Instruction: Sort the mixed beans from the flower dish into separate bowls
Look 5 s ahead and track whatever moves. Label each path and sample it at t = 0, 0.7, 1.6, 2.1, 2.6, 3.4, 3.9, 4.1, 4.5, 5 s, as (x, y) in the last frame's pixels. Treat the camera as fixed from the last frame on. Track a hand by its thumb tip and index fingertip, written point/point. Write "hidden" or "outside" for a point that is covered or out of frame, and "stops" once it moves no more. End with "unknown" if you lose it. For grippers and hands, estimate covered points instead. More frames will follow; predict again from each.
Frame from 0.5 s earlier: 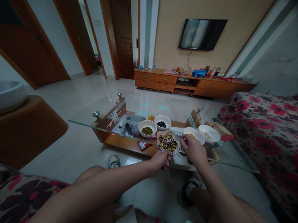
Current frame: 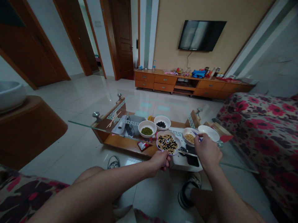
purple tweezers: (196, 135) (171, 143) (169, 143) (170, 143) (191, 135) (185, 139) (178, 144) stops
right hand: (198, 136)/(200, 137) (171, 146)/(171, 145) (170, 145)/(170, 144) (171, 144)/(171, 143) (192, 136)/(193, 137) (184, 141)/(184, 140) (179, 145)/(179, 146) stops

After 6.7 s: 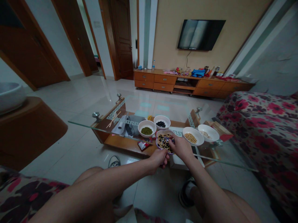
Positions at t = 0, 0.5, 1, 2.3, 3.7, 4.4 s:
purple tweezers: (169, 139) (168, 140) (169, 140) (192, 134) (172, 139) (171, 140)
right hand: (170, 140)/(170, 139) (169, 140)/(170, 139) (170, 140)/(170, 139) (192, 135)/(193, 136) (173, 140)/(174, 141) (172, 140)/(173, 141)

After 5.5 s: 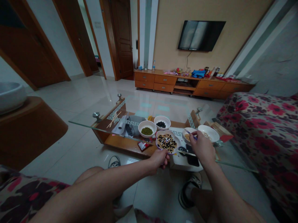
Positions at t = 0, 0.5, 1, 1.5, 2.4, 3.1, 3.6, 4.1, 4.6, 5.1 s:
purple tweezers: (190, 133) (194, 135) (175, 142) (172, 143) (171, 143) (173, 135) (169, 127) (171, 136) (165, 139) (168, 139)
right hand: (191, 134)/(192, 136) (194, 136)/(196, 138) (176, 143)/(177, 144) (172, 145)/(172, 145) (171, 144)/(172, 145) (173, 136)/(173, 137) (169, 128)/(170, 128) (171, 136)/(173, 136) (166, 140)/(166, 140) (169, 140)/(170, 140)

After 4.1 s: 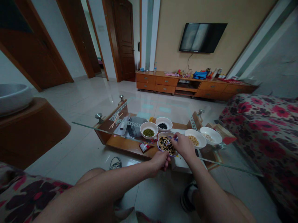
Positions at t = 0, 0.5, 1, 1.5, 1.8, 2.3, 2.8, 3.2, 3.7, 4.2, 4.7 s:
purple tweezers: (172, 138) (167, 140) (170, 141) (170, 142) (170, 141) (171, 140) (166, 135) (164, 134) (177, 138) (174, 138) (174, 138)
right hand: (172, 137)/(174, 138) (168, 141)/(168, 142) (171, 142)/(172, 142) (171, 143)/(172, 142) (171, 142)/(171, 142) (172, 141)/(172, 142) (166, 136)/(166, 136) (164, 135)/(164, 134) (177, 139)/(178, 140) (174, 139)/(175, 140) (174, 139)/(175, 140)

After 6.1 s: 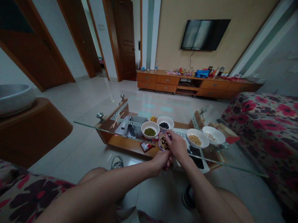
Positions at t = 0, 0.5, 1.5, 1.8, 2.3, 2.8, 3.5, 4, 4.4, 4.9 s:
purple tweezers: (166, 134) (178, 136) (177, 139) (177, 138) (177, 138) (169, 136) (168, 136) (179, 138) stops
right hand: (166, 135)/(166, 134) (179, 137)/(179, 138) (177, 139)/(178, 140) (177, 139)/(178, 140) (177, 139)/(177, 139) (168, 135)/(168, 135) (168, 136)/(167, 135) (179, 138)/(180, 140) stops

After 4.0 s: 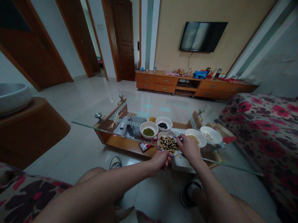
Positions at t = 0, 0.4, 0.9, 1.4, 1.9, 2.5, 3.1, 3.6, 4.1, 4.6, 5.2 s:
purple tweezers: (177, 138) (175, 138) (175, 138) (175, 138) (174, 138) (162, 135) (171, 135) (175, 138) stops
right hand: (178, 138)/(178, 140) (176, 140)/(176, 140) (176, 139)/(176, 140) (175, 139)/(176, 140) (174, 138)/(175, 139) (162, 136)/(161, 135) (171, 136)/(171, 135) (176, 139)/(176, 140) stops

